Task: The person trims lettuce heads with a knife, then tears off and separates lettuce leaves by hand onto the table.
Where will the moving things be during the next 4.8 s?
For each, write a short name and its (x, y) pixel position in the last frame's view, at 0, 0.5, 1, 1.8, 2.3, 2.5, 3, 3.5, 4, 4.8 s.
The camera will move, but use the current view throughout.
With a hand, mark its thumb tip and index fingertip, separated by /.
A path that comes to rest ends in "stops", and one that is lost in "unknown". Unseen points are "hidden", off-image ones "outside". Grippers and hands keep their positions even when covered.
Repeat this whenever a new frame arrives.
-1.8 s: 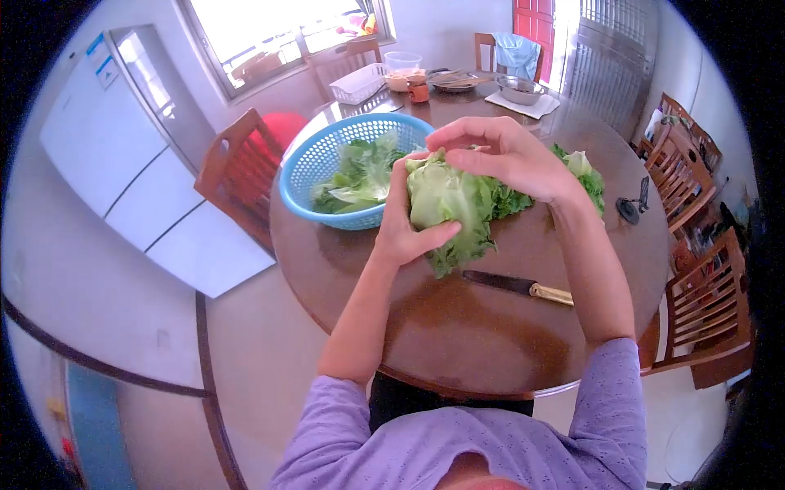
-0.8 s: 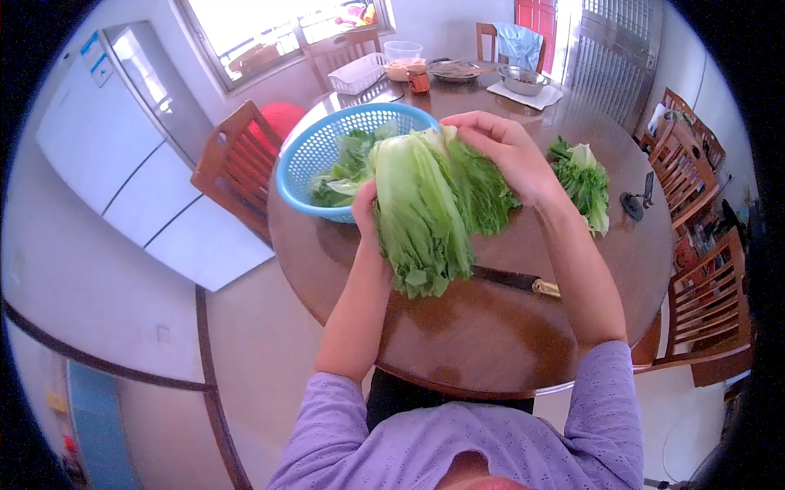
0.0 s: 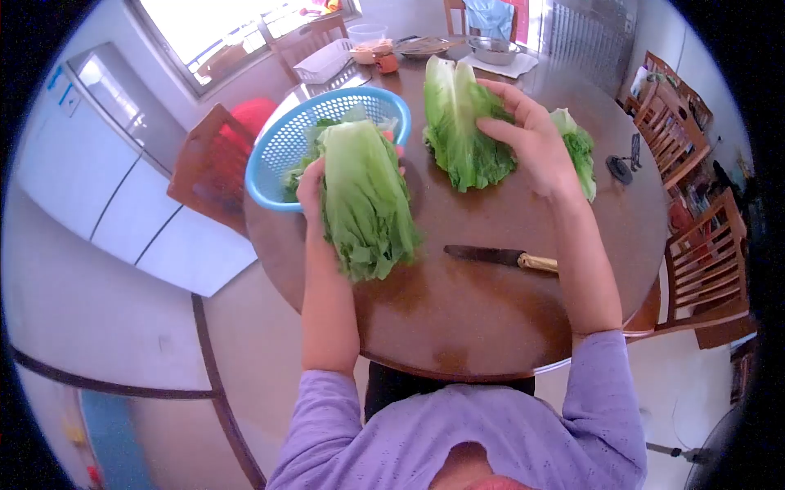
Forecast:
head of green lettuce: (367, 198) (399, 235) (373, 229) stops
large lettuce leaf: (466, 126) (475, 122) (468, 128) (460, 169) (457, 185) (461, 190) (467, 200) (481, 220) (484, 232) (489, 237)
knife with gold handle: (505, 256) (505, 256) (505, 256) (505, 256) (545, 219) (554, 189) (506, 217) (559, 130) (535, 143) (526, 146)
left hand: (320, 154)/(377, 126) (423, 215)/(415, 182) (420, 173)/(409, 142) (447, 150)/(451, 141) (450, 156)/(454, 151) (454, 161)/(459, 162) (464, 165)/(454, 159) (485, 190)/(473, 189) (493, 202)/(481, 197) (499, 211)/(483, 206)
right hand: (482, 123)/(469, 85) (492, 117)/(480, 80) (487, 126)/(472, 83) (536, 245)/(537, 217) (559, 237)/(561, 234) (570, 233)/(567, 224) (524, 251)/(515, 222) (528, 189)/(540, 147) (521, 168)/(532, 132) (513, 192)/(511, 161)

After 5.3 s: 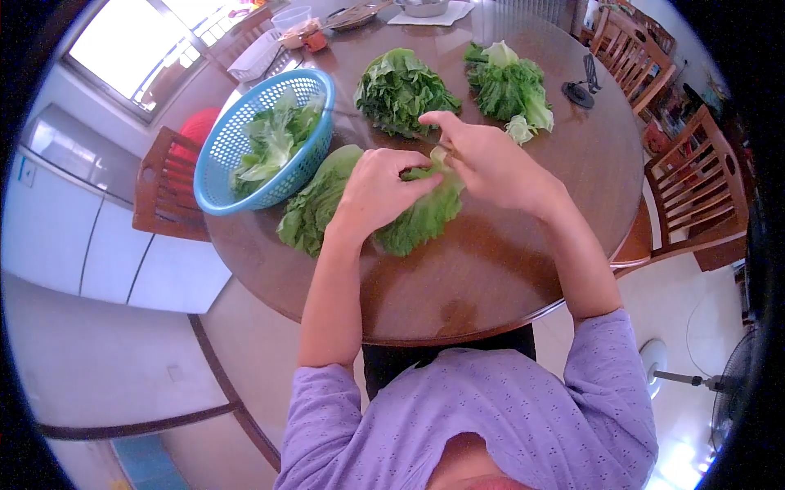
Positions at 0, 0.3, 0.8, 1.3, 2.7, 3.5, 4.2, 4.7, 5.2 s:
large lettuce leaf: (424, 206) (420, 195) (424, 171) (392, 133) (392, 149) (414, 157) (423, 150) stops
knife with gold handle: (435, 142) (480, 101) (528, 61) (409, 105) (413, 121) (515, 63) (504, 74) (497, 74) (481, 145)
left hand: (434, 179)/(424, 166) (424, 165)/(417, 152) (419, 149)/(415, 133) (385, 135)/(377, 113) (381, 141)/(376, 123) (398, 121)/(397, 113) (375, 114)/(404, 104) (381, 115)/(404, 105) (375, 117)/(397, 107)
right hand: (450, 153)/(427, 115) (495, 96)/(482, 58) (536, 81)/(539, 68) (434, 137)/(428, 110) (433, 152)/(432, 95) (520, 80)/(526, 65) (511, 97)/(521, 67) (508, 100)/(508, 70) (502, 152)/(490, 129)

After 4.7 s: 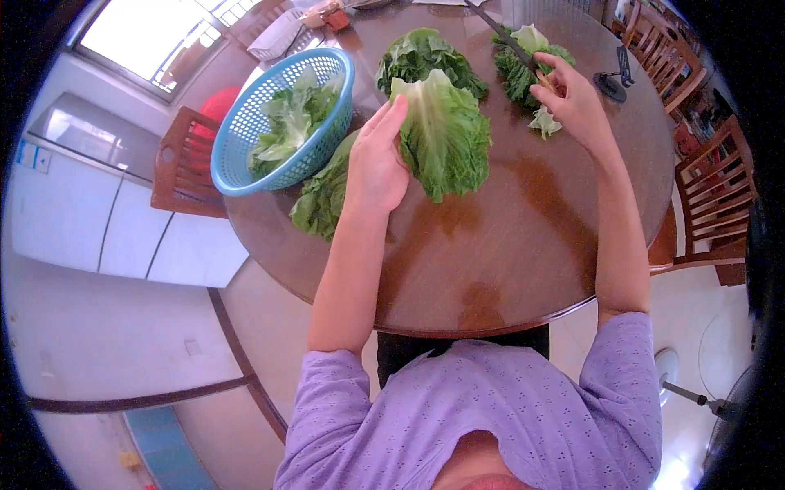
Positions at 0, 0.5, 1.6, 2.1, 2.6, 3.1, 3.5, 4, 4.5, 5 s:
large lettuce leaf: (443, 135) (438, 133) (436, 116) (435, 116) (440, 117) (441, 115) (453, 123) (458, 124) (460, 126) (443, 129)
knife with gold handle: (525, 58) (507, 133) (488, 169) stops
left hand: (398, 97)/(424, 87) (392, 99)/(417, 89) (420, 130)/(412, 87) (422, 132)/(405, 79) (423, 131)/(407, 81) (426, 132)/(409, 80) (446, 143)/(432, 85) (451, 131)/(439, 98) (453, 133)/(443, 104) (437, 130)/(432, 121)
right hand: (537, 86)/(538, 54) (530, 142)/(517, 116) (480, 115)/(474, 84) (493, 124)/(468, 77) (500, 113)/(477, 73) (502, 108)/(481, 72) (474, 116)/(464, 83) (478, 115)/(466, 79) (468, 127)/(462, 84) (459, 134)/(451, 92)

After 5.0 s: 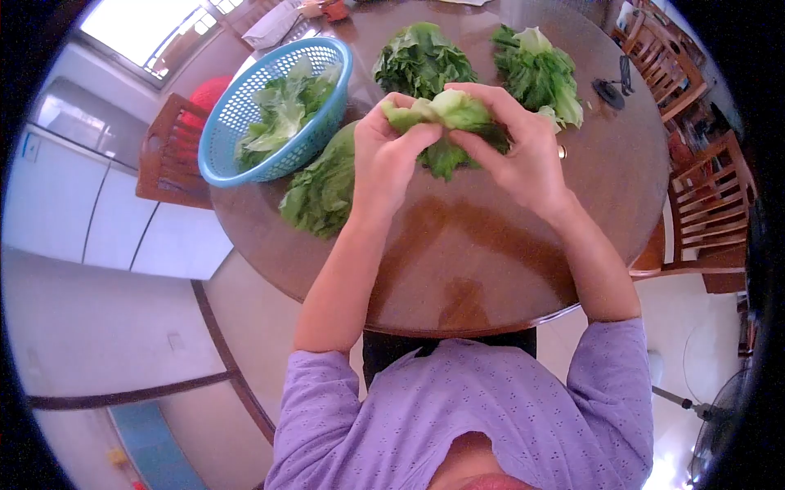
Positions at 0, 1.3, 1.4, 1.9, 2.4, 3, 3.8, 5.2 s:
head of green lettuce: (323, 183) (348, 190) (350, 190) (346, 184) (346, 190) (347, 190) (351, 188) (331, 144)
left hand: (439, 126)/(434, 116) (392, 168)/(367, 112) (390, 173)/(363, 112) (368, 173)/(342, 114) (367, 171)/(342, 116) (369, 170)/(343, 116) (374, 173)/(350, 107) (270, 128)/(293, 108)
right hand: (462, 131)/(457, 88) (488, 101)/(480, 71) (482, 109)/(473, 82) (459, 170)/(439, 155) (453, 195)/(416, 187) (450, 194)/(413, 187) (462, 144)/(437, 119) (572, 77)/(572, 64)

